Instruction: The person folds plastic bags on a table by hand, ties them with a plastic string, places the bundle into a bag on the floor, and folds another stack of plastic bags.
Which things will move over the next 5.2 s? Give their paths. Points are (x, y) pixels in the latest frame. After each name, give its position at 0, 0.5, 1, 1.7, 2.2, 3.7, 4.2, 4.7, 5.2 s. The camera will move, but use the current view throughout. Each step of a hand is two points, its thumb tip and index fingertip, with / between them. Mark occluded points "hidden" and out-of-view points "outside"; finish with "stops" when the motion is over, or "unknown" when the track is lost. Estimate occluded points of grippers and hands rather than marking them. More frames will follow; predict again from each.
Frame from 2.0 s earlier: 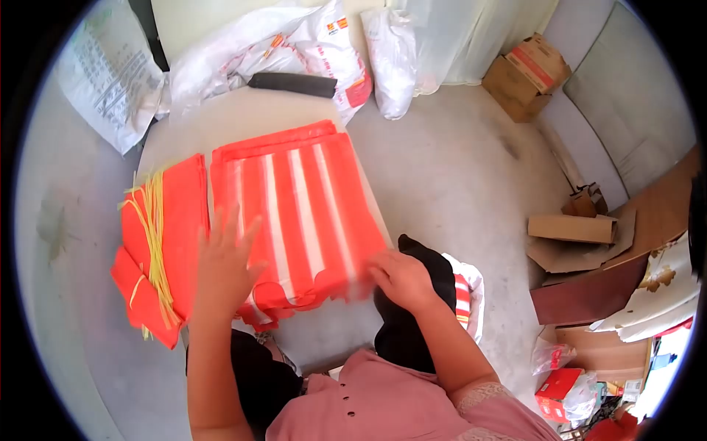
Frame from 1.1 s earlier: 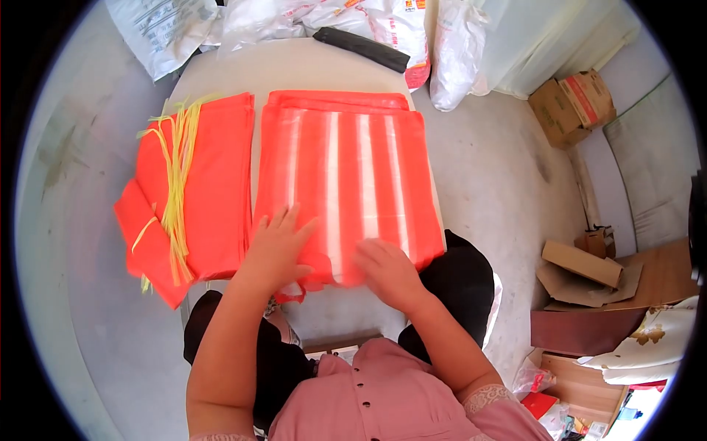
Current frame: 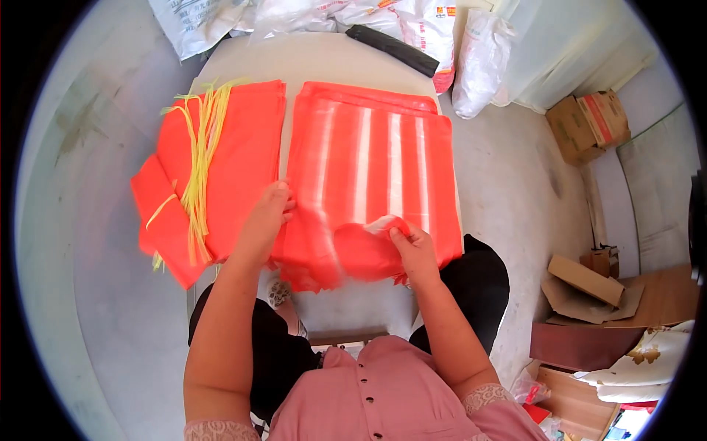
left hand: (280, 183)/(288, 181) (301, 191)/(295, 187) (308, 256)/(297, 216) (309, 233)/(317, 234) (328, 226)/(324, 218) (337, 239)/(338, 234) (348, 229)/(348, 217) (353, 236)/(356, 218) (346, 234)/(354, 225)
right hand: (390, 228)/(386, 223) (394, 227)/(388, 221) (378, 252)/(377, 236) (352, 247)/(355, 231) (377, 236)/(385, 215) (382, 242)/(378, 238) (386, 236)/(385, 225) (382, 233)/(387, 214) (376, 240)/(374, 234)

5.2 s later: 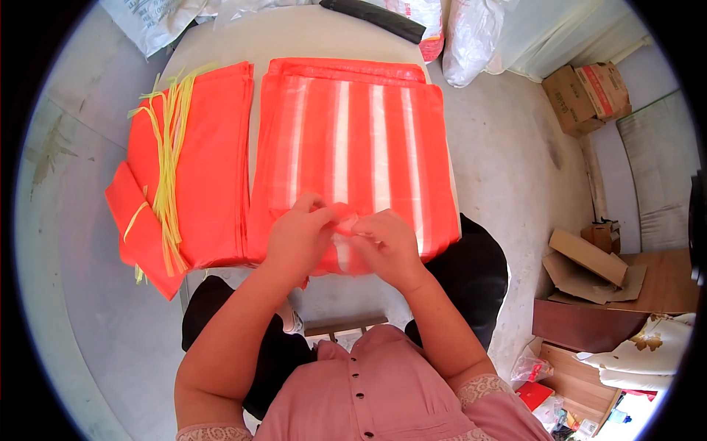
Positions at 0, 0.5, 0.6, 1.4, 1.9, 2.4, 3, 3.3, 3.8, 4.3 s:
left hand: (325, 230)/(333, 218) (310, 239)/(323, 236) (308, 238)/(322, 235) (310, 216)/(322, 211) (309, 214)/(321, 207) (318, 215)/(320, 213) (317, 212)/(320, 212) (322, 215)/(321, 212) (338, 223)/(336, 208) (342, 233)/(342, 214)
right hand: (357, 236)/(355, 229) (355, 217)/(358, 202) (351, 214)/(353, 201) (353, 217)/(350, 203) (345, 218)/(343, 202) (348, 220)/(348, 207) (346, 219)/(347, 208) (351, 222)/(349, 208) (374, 212)/(371, 199) (362, 241)/(364, 231)

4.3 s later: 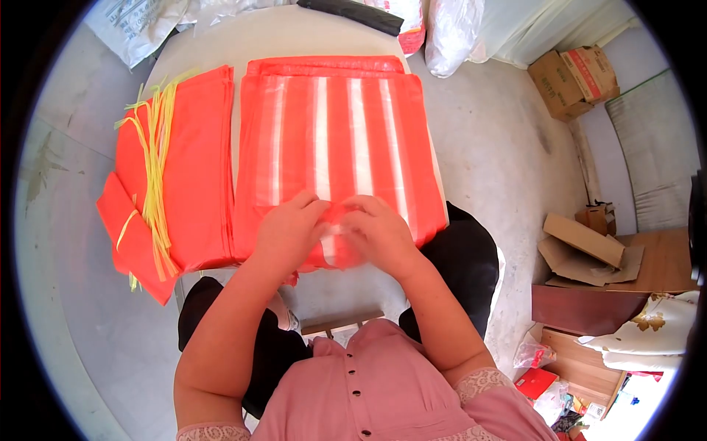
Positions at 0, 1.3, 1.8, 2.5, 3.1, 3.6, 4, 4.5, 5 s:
red and white striped plastic bags: (334, 165) (338, 171) (339, 169) (345, 168) (345, 175) (336, 162) (337, 157) stops
left hand: (326, 226)/(324, 208) (321, 234)/(336, 221) (331, 230)/(320, 226) (326, 213)/(308, 219) (322, 240)/(326, 231) (317, 248)/(334, 231) (317, 249)/(329, 235) (322, 246)/(340, 232) (330, 239)/(336, 235)
right hand: (346, 233)/(347, 223) (357, 257)/(354, 248) (379, 226)/(380, 209) (427, 198)/(435, 177) (421, 274)/(432, 243) (365, 210)/(361, 213) (356, 217)/(348, 204) (352, 206)/(339, 195) (341, 211)/(333, 199)

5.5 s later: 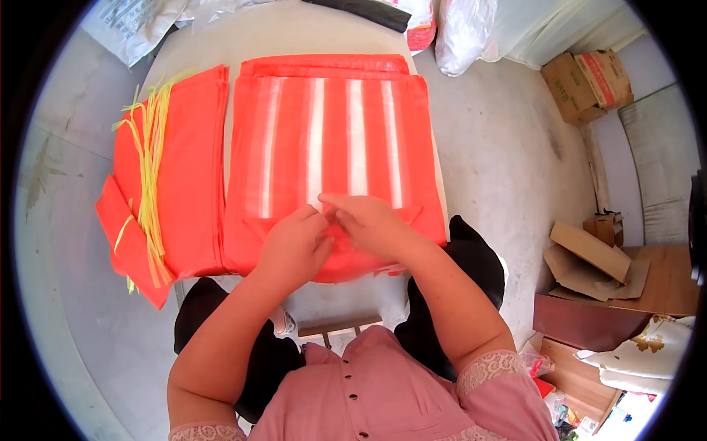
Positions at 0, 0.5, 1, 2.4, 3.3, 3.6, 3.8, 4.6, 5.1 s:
red and white striped plastic bags: (334, 169) (331, 169) (333, 165) (334, 171) (335, 174) (337, 174) (337, 174) (342, 187) (342, 187)
left hand: (328, 240)/(321, 232) (328, 236)/(323, 222) (307, 238)/(322, 217) (266, 212)/(257, 216) (256, 218)/(242, 207) (258, 245)/(263, 210) (249, 242)/(264, 211) (251, 198)/(259, 196) (259, 213)/(248, 184)
right hand: (339, 218)/(323, 204) (354, 254)/(341, 240) (359, 239)/(343, 221) (410, 214)/(407, 195) (409, 231)/(410, 213) (415, 233)/(408, 210) (422, 224)/(405, 205) (424, 184)/(421, 170) (422, 196)/(409, 177)

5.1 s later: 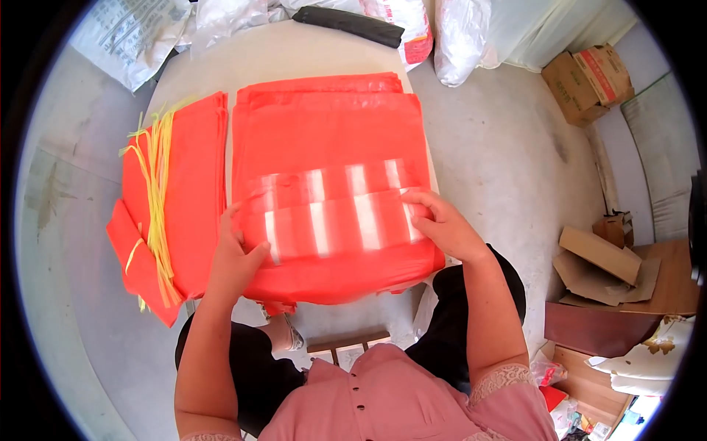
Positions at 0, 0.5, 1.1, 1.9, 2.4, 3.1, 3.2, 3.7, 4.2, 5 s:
left hand: (259, 241)/(248, 213) (259, 237)/(258, 216) (332, 267)/(333, 219) (276, 268)/(281, 224) (270, 270)/(281, 222) (251, 245)/(258, 234) (248, 233)/(253, 229) (319, 251)/(321, 206) (287, 231)/(302, 203) (328, 259)/(309, 203)
right hand: (417, 219)/(403, 200) (416, 224)/(405, 205) (333, 270)/(338, 213) (386, 248)/(370, 214) (396, 251)/(382, 211) (422, 216)/(407, 200) (419, 196)/(411, 182) (340, 249)/(330, 210) (391, 219)/(372, 197) (366, 239)/(360, 230)

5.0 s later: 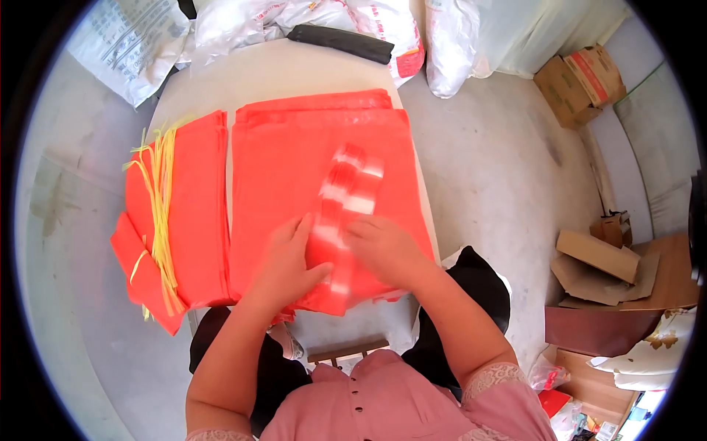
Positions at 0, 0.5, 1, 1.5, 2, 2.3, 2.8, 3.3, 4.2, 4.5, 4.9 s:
red and white striped plastic bags: (342, 226) (343, 225) (340, 225) (339, 227) (336, 228) (336, 232) (332, 244) (331, 245) (337, 254) (334, 258) (356, 247)
yellow plastic string: hidden hidden hidden hidden hidden hidden hidden hidden (145, 229) (182, 206) (260, 222)
left hand: (323, 268)/(304, 216) (324, 269)/(321, 227) (325, 276)/(326, 240) (326, 274)/(327, 241) (334, 312)/(334, 259) (337, 325)/(335, 269) (287, 333)/(303, 302) (163, 269)/(154, 270) (154, 269)/(160, 273) (245, 256)/(252, 258) (344, 266)/(349, 259)
right hand: (357, 249)/(351, 240) (337, 236)/(339, 233) (363, 171)/(364, 157) (322, 232)/(323, 188) (332, 185)/(340, 148) (351, 238)/(365, 196) (325, 243)/(337, 190) (323, 245)/(339, 186) (327, 247)/(345, 191) (325, 241)/(350, 203) (357, 230)/(385, 197)

